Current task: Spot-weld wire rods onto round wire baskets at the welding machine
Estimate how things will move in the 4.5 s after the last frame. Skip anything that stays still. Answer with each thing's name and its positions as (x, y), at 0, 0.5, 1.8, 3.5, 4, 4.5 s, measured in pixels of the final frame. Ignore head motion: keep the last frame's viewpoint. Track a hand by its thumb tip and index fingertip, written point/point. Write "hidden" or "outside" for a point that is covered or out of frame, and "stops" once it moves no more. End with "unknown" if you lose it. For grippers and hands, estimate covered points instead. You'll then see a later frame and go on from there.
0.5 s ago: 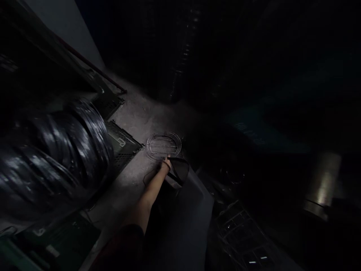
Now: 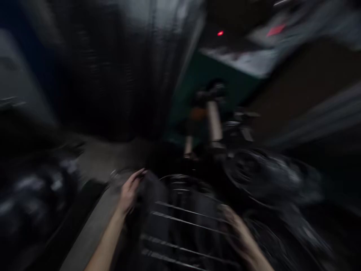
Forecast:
round wire basket: (183, 226) (196, 202) (195, 214) (191, 212) stops
left hand: (143, 179)/(146, 172) (174, 188)/(174, 181) (175, 185)/(175, 179) outside unknown

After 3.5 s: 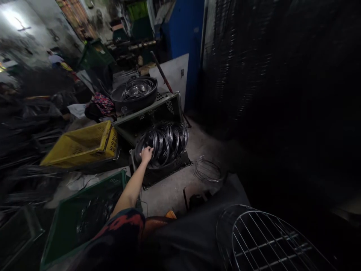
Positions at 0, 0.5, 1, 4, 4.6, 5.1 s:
round wire basket: (268, 242) (268, 242) (268, 242) (241, 223) (240, 214) (252, 255)

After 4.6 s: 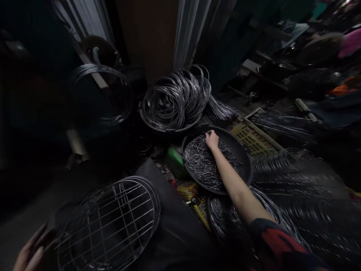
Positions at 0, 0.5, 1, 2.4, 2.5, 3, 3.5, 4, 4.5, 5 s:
round wire basket: (108, 224) (134, 220) (129, 194) (113, 175) (112, 174) (110, 170) (104, 173) (102, 169) stops
short wire rod: hidden hidden (153, 206) (80, 193) (78, 192) (74, 188) hidden hidden hidden hidden
right hand: (206, 134)/(206, 134) (189, 163)/(188, 154) (147, 213)/(151, 199) (93, 205)/(80, 205) (91, 204)/(80, 202) (87, 200)/(76, 198) (78, 198)/(72, 193) (81, 187)/(75, 183) (85, 184)/(88, 181) (88, 179)/(91, 177)

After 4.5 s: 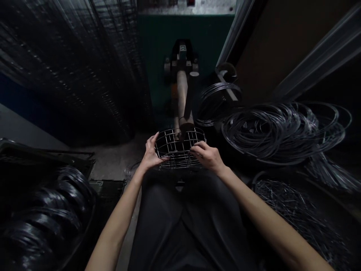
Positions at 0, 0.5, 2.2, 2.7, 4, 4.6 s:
round wire basket: (180, 148) (181, 149) (179, 142) (177, 159) (185, 159) (183, 154)
short wire rod: hidden hidden hidden (207, 167) (186, 155) (184, 151)
left hand: (170, 158)/(158, 133) (170, 160)/(159, 133) (166, 155)/(148, 133) (165, 174)/(153, 148) (179, 173)/(176, 149) (176, 166)/(175, 145)
right hand: (191, 150)/(190, 150) (191, 149)/(190, 149) (224, 162)/(218, 169) (212, 182)/(209, 174) (191, 167)/(184, 161) (188, 162)/(182, 156)

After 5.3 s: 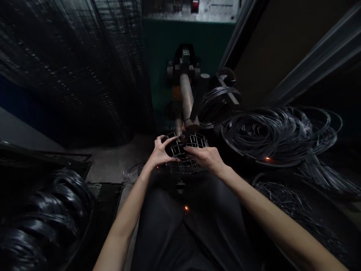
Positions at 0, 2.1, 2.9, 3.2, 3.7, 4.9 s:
round wire basket: (183, 152) hidden (184, 163) (190, 164) (186, 159) (182, 152)
short wire rod: hidden (291, 189) (229, 173) (197, 165) (188, 159) hidden
right hand: (189, 153)/(184, 148) (293, 187)/(290, 186) unknown

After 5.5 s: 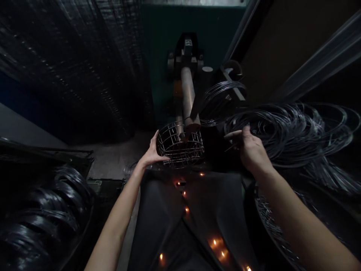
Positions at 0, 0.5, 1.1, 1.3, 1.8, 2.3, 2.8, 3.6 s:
round wire basket: (180, 145) (180, 146) (177, 155) (179, 156) (179, 155) (179, 152) stops
short wire rod: (230, 147) (209, 152) (186, 152) (186, 153) (186, 149) hidden hidden hidden
left hand: (171, 158)/(159, 129) (172, 159)/(157, 131) (180, 169)/(179, 146) (182, 170)/(180, 147) (180, 167)/(180, 143) (180, 162)/(179, 137) (180, 152)/(178, 129) (179, 156)/(177, 132)
right hand: (242, 126)/(224, 139) (210, 148)/(206, 146) (185, 166)/(183, 156) (190, 167)/(184, 157) (190, 161)/(184, 154) (191, 154)/(185, 148) (193, 141)/(192, 141) (194, 145)/(194, 146)

